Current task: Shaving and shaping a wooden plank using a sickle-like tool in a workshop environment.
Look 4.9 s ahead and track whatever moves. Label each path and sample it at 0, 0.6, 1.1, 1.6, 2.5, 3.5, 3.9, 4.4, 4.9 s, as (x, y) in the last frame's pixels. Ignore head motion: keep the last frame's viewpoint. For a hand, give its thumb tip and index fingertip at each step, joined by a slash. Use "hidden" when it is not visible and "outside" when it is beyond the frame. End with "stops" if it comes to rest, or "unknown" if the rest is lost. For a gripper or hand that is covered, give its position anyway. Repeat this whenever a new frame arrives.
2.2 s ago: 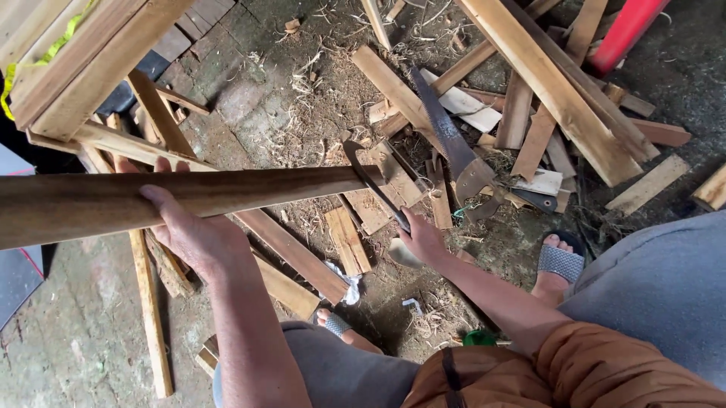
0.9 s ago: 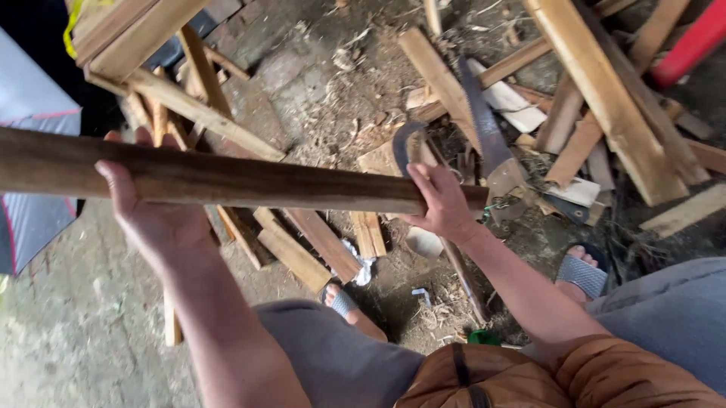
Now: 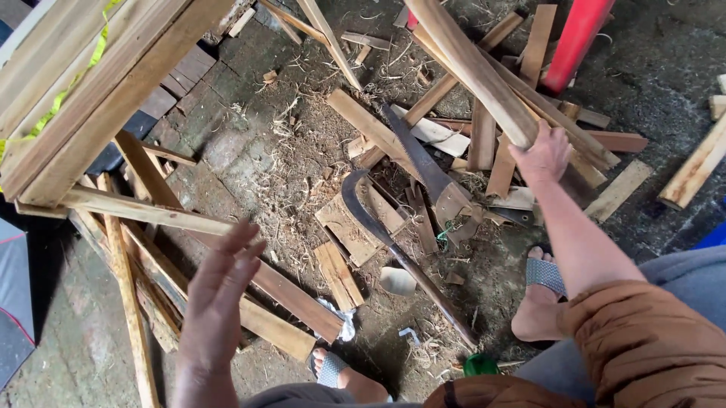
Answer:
long pale wooden plank with a darker face: (471, 66) (471, 77) (478, 77) (479, 82) (453, 90) (432, 97) (460, 123) (442, 99) (444, 132)
wide orange-brown wooden plank: (524, 113) (524, 113) (524, 113) (524, 113) (524, 113) (524, 113) (503, 94) (524, 117) (524, 117)
left hand: (252, 257)/(252, 222) (318, 287)/(314, 250) (313, 302)/(310, 265) (313, 299)/(307, 265) (322, 298)/(318, 263) (324, 311)/(319, 272) stops
right hand: (506, 145)/(539, 120) (513, 142)/(542, 118) (517, 142)/(543, 118) (518, 144)/(543, 122) (502, 155)/(498, 142) (483, 169)/(487, 149) (510, 122)/(516, 100) (474, 159)/(478, 152) (498, 182)/(505, 178)

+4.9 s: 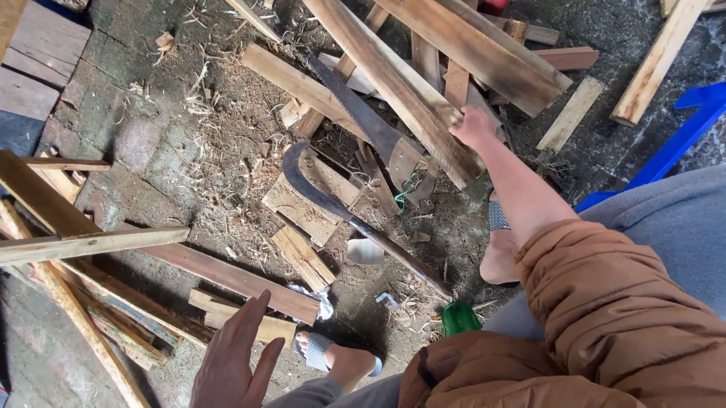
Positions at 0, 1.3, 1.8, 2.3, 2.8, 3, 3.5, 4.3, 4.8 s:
long pale wooden plank with a darker face: (386, 82) (361, 73) (357, 76) (369, 86) (364, 81) (367, 80) (406, 69) (424, 67) (424, 67)
left hand: (280, 337)/(270, 290) (283, 345)/(270, 299) (282, 348)/(269, 301) (278, 352)/(266, 303) (277, 352)/(265, 304) (275, 352)/(265, 305) (269, 360)/(255, 310) outside (249, 320)/(232, 310)
right hand: (453, 129)/(459, 122) (434, 145)/(440, 122) (426, 150)/(438, 127) (438, 169)/(445, 132) (440, 171)/(447, 123) (443, 164)/(454, 120) (461, 142)/(470, 104) (383, 151)/(380, 128) (347, 225)/(333, 215)

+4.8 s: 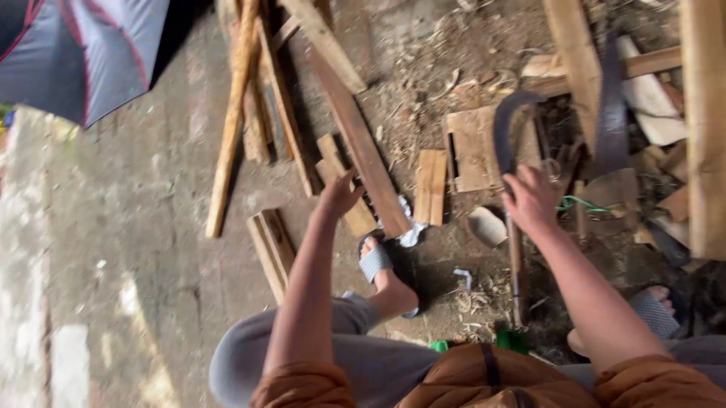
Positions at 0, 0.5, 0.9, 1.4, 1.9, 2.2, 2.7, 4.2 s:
flat reddish-brown wooden plank: (357, 142) (357, 142) (350, 128) (355, 126) (366, 138) (382, 148) (420, 166) (321, 77)
left hand: (365, 188)/(357, 170) (411, 220)/(379, 205) (410, 221)/(377, 198) (410, 214)/(378, 188) (422, 214)/(390, 195) (425, 211)/(418, 204) (516, 264)/(507, 243) (208, 59)/(245, 27)
right hand: (505, 191)/(505, 173) (513, 214)/(509, 201) (511, 224)/(508, 214) (508, 219)/(503, 210) (484, 219)/(481, 206) (474, 218)/(472, 207) (478, 245)/(496, 210) (556, 199)/(615, 132)

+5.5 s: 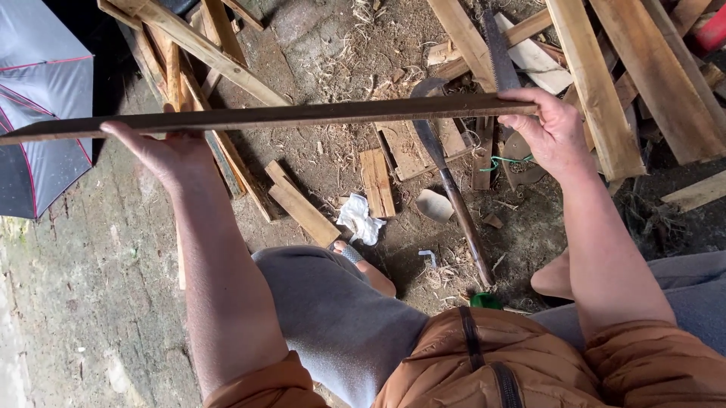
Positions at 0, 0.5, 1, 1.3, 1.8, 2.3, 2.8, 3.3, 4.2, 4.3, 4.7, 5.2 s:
long-handled curved sickle: (447, 179) (447, 179) (447, 179) (447, 179) (448, 179) (447, 179) (452, 178) (459, 171) (471, 168) (474, 167) (468, 133) (441, 129)
flat reddish-brown wooden plank: (272, 116) (264, 97) (243, 101) (209, 93) (204, 79) (236, 55) (241, 49) (246, 46) (246, 41) (246, 34) (243, 30) (299, 15)
left hand: (104, 129)/(135, 117) (161, 102)/(152, 98) (141, 97)/(136, 88) (134, 93)/(113, 82) (161, 79)/(140, 66) (208, 62)/(191, 49) (146, 58)/(167, 12) (156, 40)/outside (192, 26)/(175, 8) (193, 22)/(185, 2) (197, 26)/(167, 9) (284, 12)/outside
right hand: (507, 119)/(503, 97) (511, 109)/(508, 116) (487, 128)/(488, 135) (462, 170)/(459, 165) (452, 210)/(458, 193) (454, 216)/(463, 208) (461, 211)/(471, 199) (464, 194)/(475, 188) (464, 190)/(470, 186) (468, 192)/(473, 188) (453, 154)/(458, 151) (440, 152)/(446, 114)

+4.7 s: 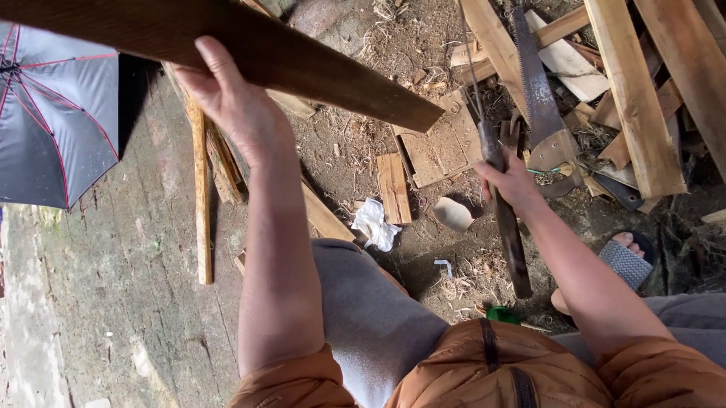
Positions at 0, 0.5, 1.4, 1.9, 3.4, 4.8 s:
long-handled curved sickle: (490, 145) (461, 146) (457, 155) (461, 161) (461, 169) (461, 172)
flat reddish-brown wooden plank: (255, 48) (312, 36) (312, 40) (318, 39) (319, 42) (307, 35)
left hand: (207, 48)/(178, 29) (297, 33)/(270, 9) (297, 38)/(267, 10) (299, 33)/outside (327, 39)/(289, 7) (306, 38)/(279, 7)
right hand: (473, 167)/(479, 163) (459, 172)/(467, 130) (453, 186)/(463, 137) (462, 200)/(469, 145) (460, 206)/(470, 148) (464, 212)/(471, 154)

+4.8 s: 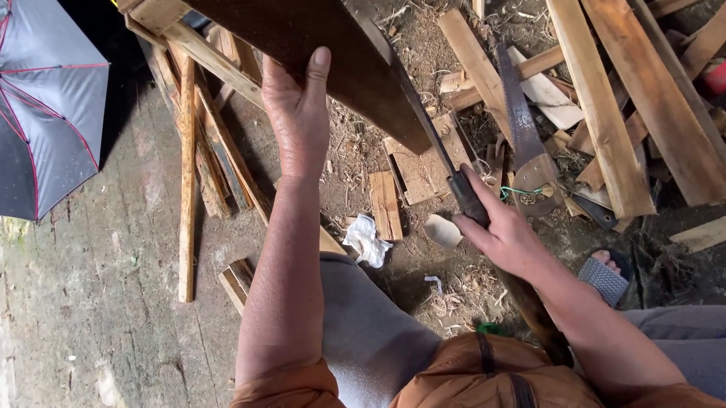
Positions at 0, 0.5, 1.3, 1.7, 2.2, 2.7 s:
long-handled curved sickle: (459, 184) (454, 184) (460, 205) (460, 200) (468, 204) (467, 201)
flat reddish-brown wooden plank: (323, 51) (303, 47) (324, 64) (330, 66) (335, 69) (335, 71)
left hand: (322, 54)/(300, 24) (292, 61)/(277, 48) (259, 47)/(260, 28) (271, 49)/(269, 42) (282, 50)/(280, 42) (286, 46)/(277, 35)
right hand: (460, 223)/(466, 168) (457, 222)/(461, 169) (457, 247)/(460, 186) (459, 243)/(463, 181) stops

